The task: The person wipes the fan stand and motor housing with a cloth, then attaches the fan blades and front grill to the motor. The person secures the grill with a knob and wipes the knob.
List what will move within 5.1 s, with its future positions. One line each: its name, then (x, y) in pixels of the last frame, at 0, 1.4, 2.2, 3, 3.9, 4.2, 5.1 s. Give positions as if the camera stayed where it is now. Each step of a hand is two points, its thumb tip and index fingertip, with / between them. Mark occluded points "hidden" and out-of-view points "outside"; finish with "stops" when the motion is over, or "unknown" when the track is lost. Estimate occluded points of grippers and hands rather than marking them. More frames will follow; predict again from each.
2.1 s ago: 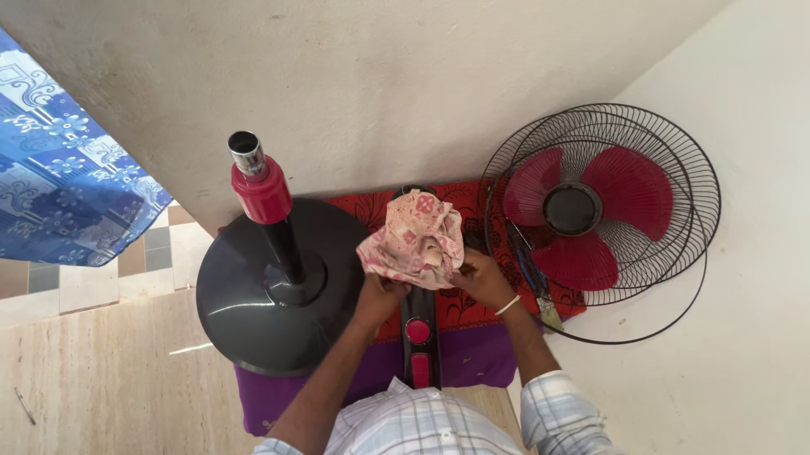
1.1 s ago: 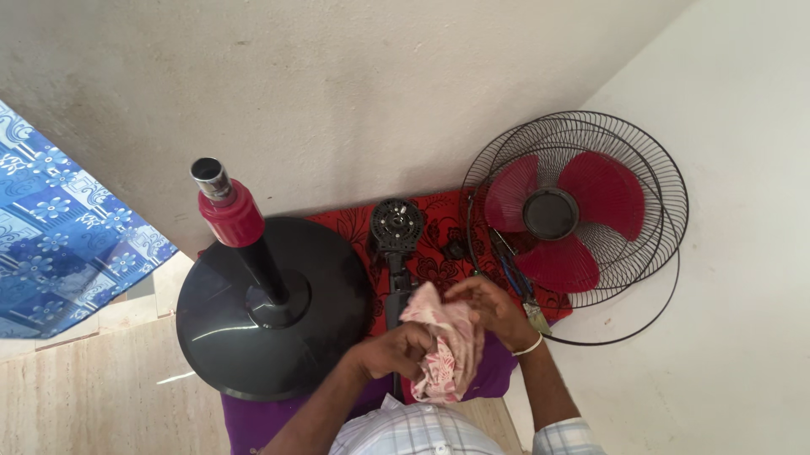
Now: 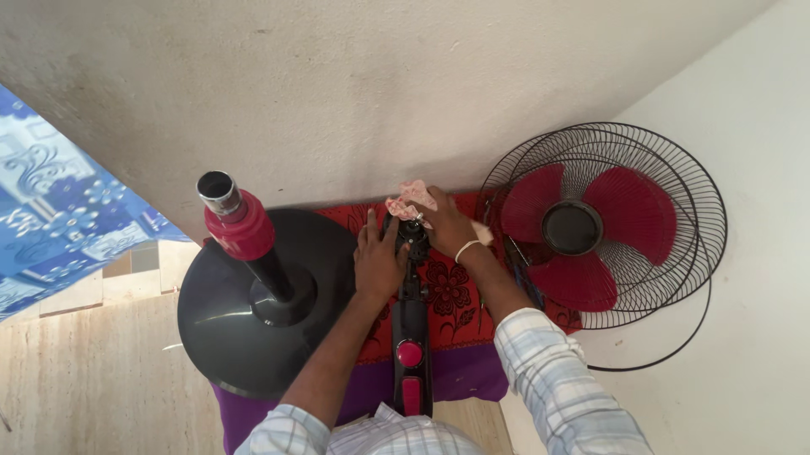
pink and white patterned cloth: (415, 202) (420, 257) (432, 245) (430, 244) (427, 251) (421, 251) (433, 278)
left hand: (407, 248)/(394, 218) (393, 234)/(394, 231) (411, 226)/(406, 212) (417, 228)/(407, 206) (402, 245)/(397, 236) (394, 241)/(394, 233) (417, 249)/(421, 244)
right hand: (431, 222)/(413, 200) (424, 264)/(433, 246) (423, 267)/(422, 241) (419, 266)/(421, 242) (424, 273)/(423, 252) (419, 272)/(425, 255) (424, 253)/(424, 250)

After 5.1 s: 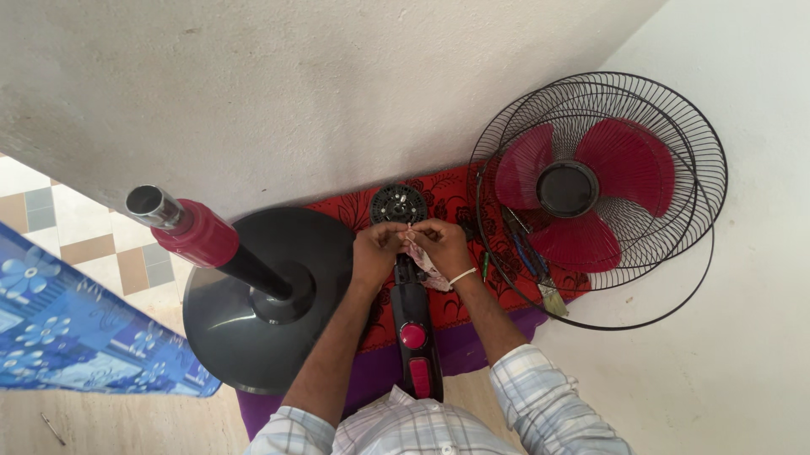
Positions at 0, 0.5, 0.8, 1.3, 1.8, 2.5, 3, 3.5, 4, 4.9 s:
pink and white patterned cloth: (423, 259) (435, 250) (434, 245) (440, 244) (429, 248) (442, 254) (444, 253) (431, 250) (435, 251) (443, 249)
left hand: (402, 232)/(405, 226) (391, 206)/(391, 191) (397, 201)/(396, 193) (398, 200)/(394, 196) (393, 200)/(393, 199) (398, 199)/(386, 200) (395, 198)/(385, 199) (397, 198)/(393, 194) (396, 196)/(394, 194) (395, 197)/(387, 197)
right hand: (410, 235)/(409, 232) (406, 210)/(409, 214) (400, 204)/(403, 209) (396, 213)/(400, 203) (398, 211)/(402, 207) (399, 215)/(398, 212) (396, 212)/(402, 211) (397, 207)/(402, 209) (397, 210)/(401, 203) (399, 202)/(398, 203)

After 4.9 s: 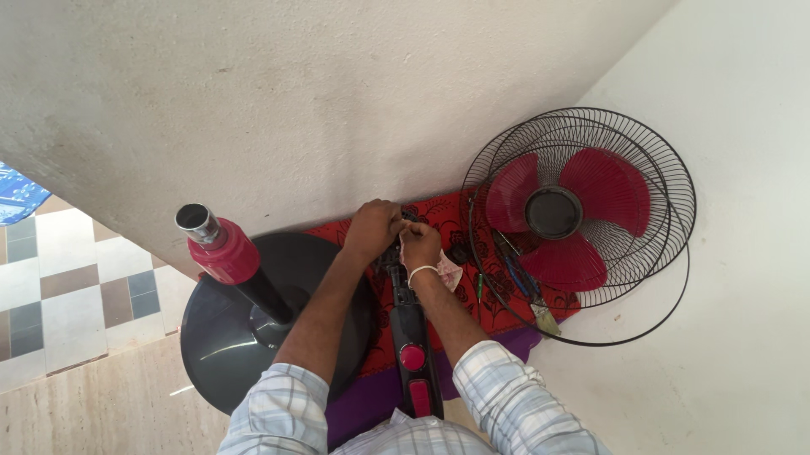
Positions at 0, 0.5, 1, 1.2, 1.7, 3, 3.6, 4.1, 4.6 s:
right hand: (403, 227)/(401, 228) (399, 233)/(401, 229) (401, 235)/(402, 233) (402, 232)/(401, 232) (401, 231)/(401, 232) (401, 231)/(400, 232) (396, 243)/(396, 233) stops

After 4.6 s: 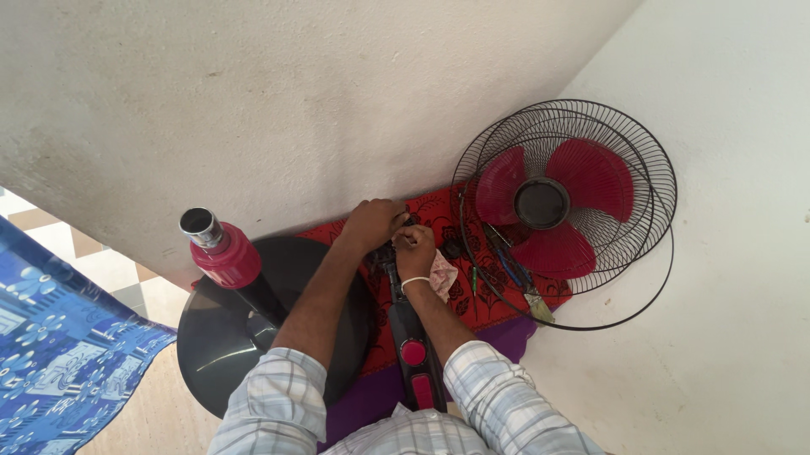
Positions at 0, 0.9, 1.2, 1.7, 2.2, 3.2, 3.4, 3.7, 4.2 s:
pink and white patterned cloth: (442, 273) (441, 271) (428, 270) (429, 268) (439, 335) (439, 342) (448, 358) (492, 369) (586, 354)
black fan motor housing with red controls: (402, 305) (402, 305) (402, 305) (402, 305) (402, 305) (402, 305) (402, 305) (402, 305) (416, 316)
left hand: (405, 215)/(394, 219) (404, 216)/(394, 217) (403, 221)/(393, 220) (398, 229)/(396, 226) (450, 285)/(452, 273) (454, 306)/(461, 292) (467, 334)/(476, 307) (482, 349)/(483, 310) (419, 349)/(407, 327)
right hand: (395, 236)/(397, 234) (395, 231)/(396, 231) (402, 235)/(402, 234) (443, 264)/(448, 260) (463, 281)/(490, 270) (467, 307)/(466, 292) (490, 315)/(488, 307) (540, 323)/(543, 319) (659, 341)/(657, 329)

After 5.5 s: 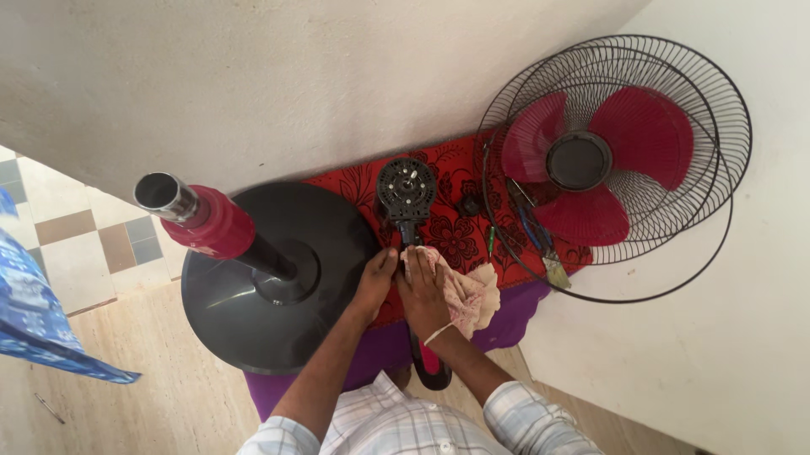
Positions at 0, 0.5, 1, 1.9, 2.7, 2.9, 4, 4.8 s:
pink and white patterned cloth: (458, 291) (440, 277) (429, 271) (366, 260) (357, 241) (359, 246) (367, 244) (362, 193)
left hand: (393, 254)/(405, 256) (392, 242)/(399, 233) (408, 277)/(394, 246) (367, 247)/(351, 229) (390, 230)/(382, 211) (390, 234)/(384, 217) (389, 228)/(386, 207) (400, 157)/(407, 159)
right hand: (406, 285)/(401, 270) (437, 232)/(431, 224) (428, 266)/(421, 262) (415, 240)/(449, 207) (398, 234)/(421, 193) stops

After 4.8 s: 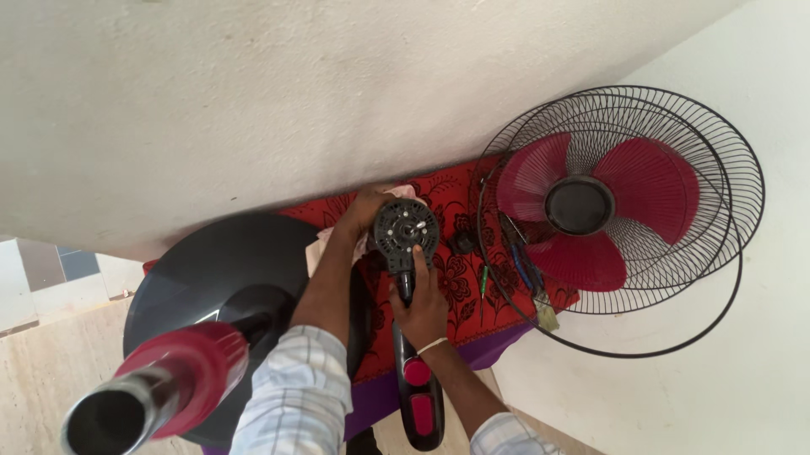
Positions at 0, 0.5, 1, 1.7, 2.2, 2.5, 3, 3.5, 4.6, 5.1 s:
pink and white patterned cloth: (352, 231) (347, 246) (358, 318) (441, 379) (433, 251) (415, 245) (447, 249) stops
left hand: (396, 194)/(403, 195) (364, 209)/(371, 206) (343, 289)/(352, 281) (451, 347)/(455, 330) (416, 264)/(369, 206) (421, 257)/(373, 196) (425, 259)/(384, 194) (423, 248)/(383, 191) (414, 241)/(377, 188) (414, 240)/(375, 186)
right hand: (394, 285)/(420, 246) (396, 286)/(421, 245) (390, 300)/(435, 252) (448, 359)/(458, 322) (452, 220)/(451, 203) (418, 216)/(410, 202) (395, 311)/(431, 274) (390, 279)/(412, 280) (390, 279)/(402, 283) (389, 279)/(400, 284)

